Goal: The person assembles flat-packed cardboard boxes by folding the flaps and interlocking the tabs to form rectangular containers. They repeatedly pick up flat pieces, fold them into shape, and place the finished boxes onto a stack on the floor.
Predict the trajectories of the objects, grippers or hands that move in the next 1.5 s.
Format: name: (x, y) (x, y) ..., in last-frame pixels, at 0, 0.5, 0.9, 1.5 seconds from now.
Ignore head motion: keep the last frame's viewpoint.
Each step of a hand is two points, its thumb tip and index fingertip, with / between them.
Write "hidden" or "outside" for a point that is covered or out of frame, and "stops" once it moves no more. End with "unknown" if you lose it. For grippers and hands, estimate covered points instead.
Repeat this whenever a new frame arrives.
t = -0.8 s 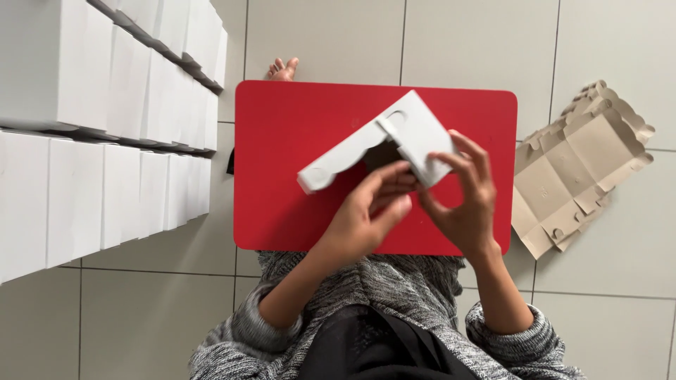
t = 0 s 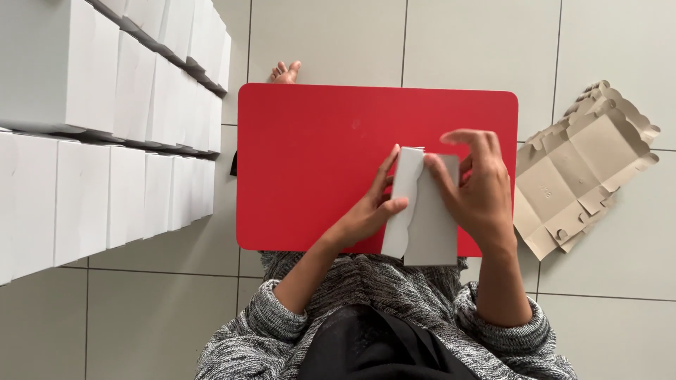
white cardboard box: (423, 206) (396, 174) (390, 170) (377, 162)
left hand: (408, 200)/(396, 147) (372, 168)/(371, 129) (378, 170)/(352, 122) (405, 201)/(394, 139)
right hand: (430, 157)/(448, 138) (409, 230)/(403, 204) (399, 235)/(407, 178) (417, 163)/(417, 152)

